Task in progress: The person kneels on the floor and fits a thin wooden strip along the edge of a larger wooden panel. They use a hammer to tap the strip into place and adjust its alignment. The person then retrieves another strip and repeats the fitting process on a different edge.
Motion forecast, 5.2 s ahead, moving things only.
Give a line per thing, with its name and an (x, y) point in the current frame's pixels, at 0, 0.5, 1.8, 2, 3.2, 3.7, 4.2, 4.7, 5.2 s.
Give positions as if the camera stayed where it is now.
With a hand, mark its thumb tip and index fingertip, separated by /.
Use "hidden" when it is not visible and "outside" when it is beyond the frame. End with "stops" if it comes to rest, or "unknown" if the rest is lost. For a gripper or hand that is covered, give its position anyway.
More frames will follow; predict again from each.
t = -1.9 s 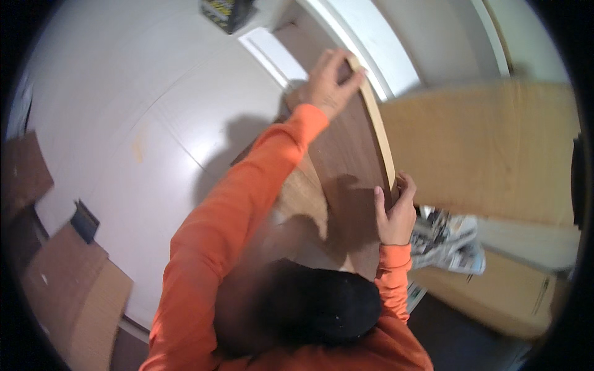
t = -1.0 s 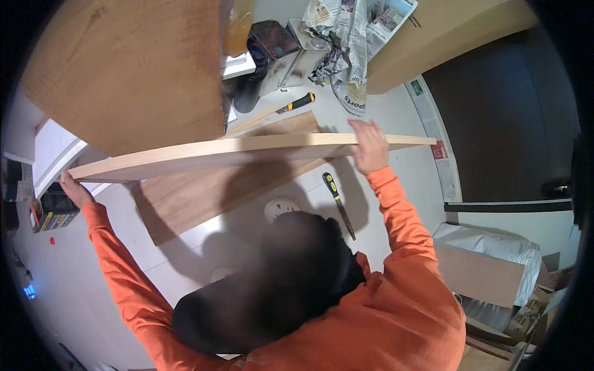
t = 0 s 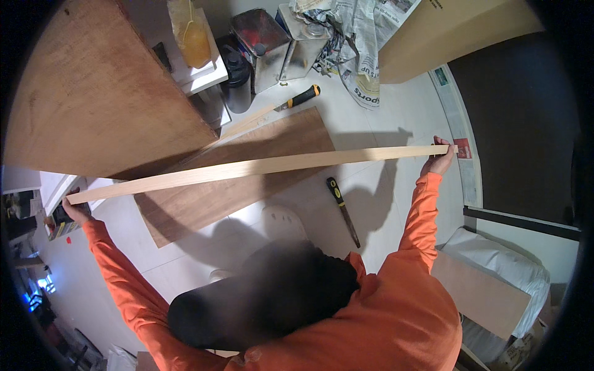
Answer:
long plywood panel with one red-marked edge: (269, 166) (238, 169) (245, 193) (239, 197) (199, 200) (177, 195) (174, 166) (165, 170) (141, 177)
left hand: (65, 198)/(70, 189) (73, 213)/(76, 197) (106, 228)/(108, 236) (108, 236)/(101, 240) (83, 233)/(86, 241) (71, 237)/(71, 234) (62, 194)/(64, 195) (64, 211)/(66, 208) (123, 219)/(117, 215)
right hand: (453, 147)/(443, 139) (455, 157)/(437, 137) (400, 71)/(407, 70) (386, 82)/(389, 81) (371, 113)/(386, 116) (277, 147)/(248, 123) (253, 125)/(245, 107) (245, 121)/(233, 95) (226, 209)/(216, 187)

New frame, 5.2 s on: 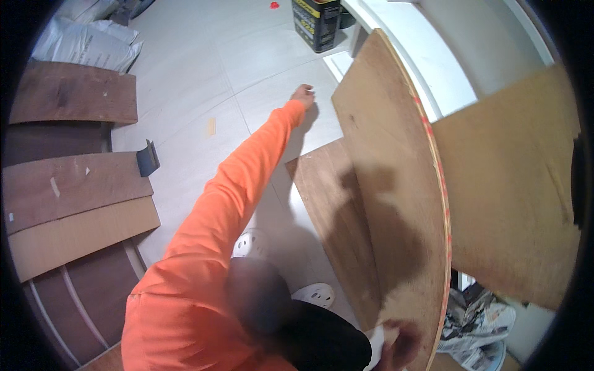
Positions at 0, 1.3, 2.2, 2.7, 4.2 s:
long plywood panel with one red-marked edge: (401, 199) (395, 227) stops

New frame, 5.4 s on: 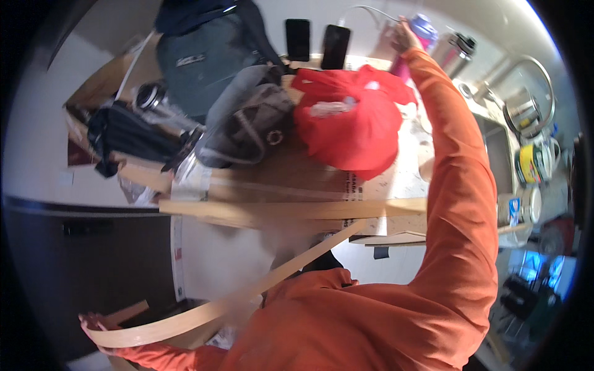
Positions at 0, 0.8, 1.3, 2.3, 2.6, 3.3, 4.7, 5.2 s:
thin light wood veneer strip: (227, 304) (154, 342) (259, 358) outside outside outside outside outside
left hand: (90, 320)/(86, 308) (120, 331)/(111, 315) (234, 359)/(243, 362) (311, 320)/(317, 325) (304, 343)/(302, 354) outside outside outside
right hand: (400, 49)/(398, 42) (333, 311)/(334, 286) (315, 366)/(304, 341) outside outside outside outside outside

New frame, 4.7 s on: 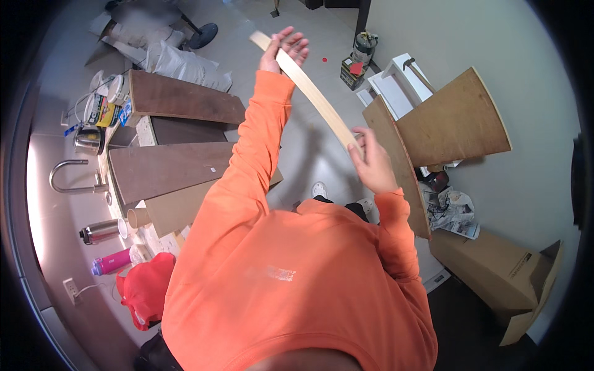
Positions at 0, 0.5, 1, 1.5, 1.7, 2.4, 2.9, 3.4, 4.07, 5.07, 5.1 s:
thin light wood veneer strip: (320, 104) (335, 105) (348, 123) (362, 138) (362, 140) (346, 128) (269, 82) (288, 70) (312, 74) (315, 100) (315, 100)
left hand: (269, 34)/(293, 31) (235, 29)/(261, 25) (164, 26)/(184, 14) (153, 24)/(174, 11) (150, 26)/(170, 13) (148, 31)/(166, 17) (123, 42)/(159, 21) (135, 47)/(220, 17) (140, 81)/(275, 25) (192, 105)/(295, 95) (193, 104)/(293, 94)
right hand: (350, 150)/(355, 137) (393, 174)/(405, 166) (426, 201)/(441, 194) (440, 226)/(456, 220) (444, 231)/(460, 225) (447, 231)/(465, 223) (442, 221)/(455, 217) (436, 220)/(446, 216) (432, 230)/(442, 227) (425, 236)/(434, 235) (423, 235)/(432, 233)

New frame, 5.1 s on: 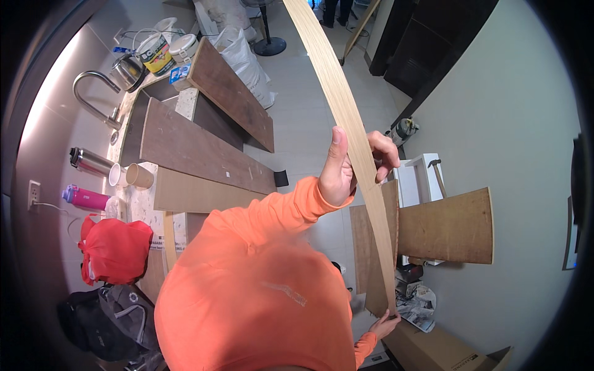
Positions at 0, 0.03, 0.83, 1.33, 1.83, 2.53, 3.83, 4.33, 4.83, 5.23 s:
thin light wood veneer strip: (362, 162) (362, 162) (359, 238) (396, 220) (403, 235) (395, 209) (398, 201) stops
left hand: (322, 125)/(393, 166) (322, 124)/(391, 164) (367, 175)/(384, 200) (385, 147)/(389, 153) (387, 194)/(383, 190) (394, 183)/(394, 179) stops
right hand: (390, 311)/(397, 313) (388, 309)/(397, 311) (362, 280)/(367, 268) (405, 280)/(401, 276) (423, 273)/(426, 267) (410, 253)/(408, 250) (421, 242)/(425, 244) stops

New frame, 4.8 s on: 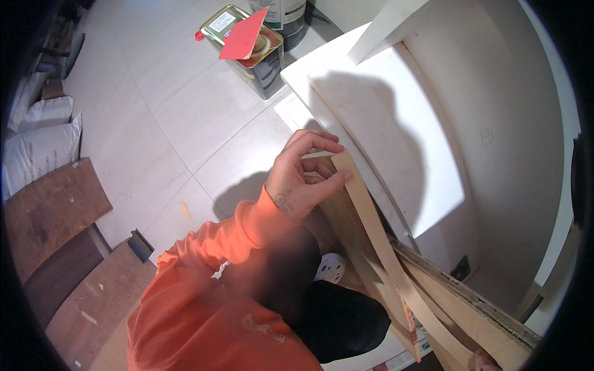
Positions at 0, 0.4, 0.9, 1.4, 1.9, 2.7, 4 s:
long plywood panel with one red-marked edge: (360, 246) (360, 246) (360, 246) (356, 257) (357, 253) (345, 234) (333, 247)
thin light wood veneer strip: (388, 260) (390, 261) (397, 269) (402, 282) (401, 280) (387, 277) (363, 317)
left hand: (347, 177)/(341, 152) (348, 177)/(341, 153) (327, 178)/(352, 150) (335, 185)/(356, 171) (335, 187)/(348, 171) (322, 194)/(342, 174) (316, 245)/(336, 240)
right hand: outside/(478, 357) outside/(477, 358) outside/(479, 359) outside/(472, 364) outside/(468, 366) (418, 369)/(430, 351) outside/(395, 368)

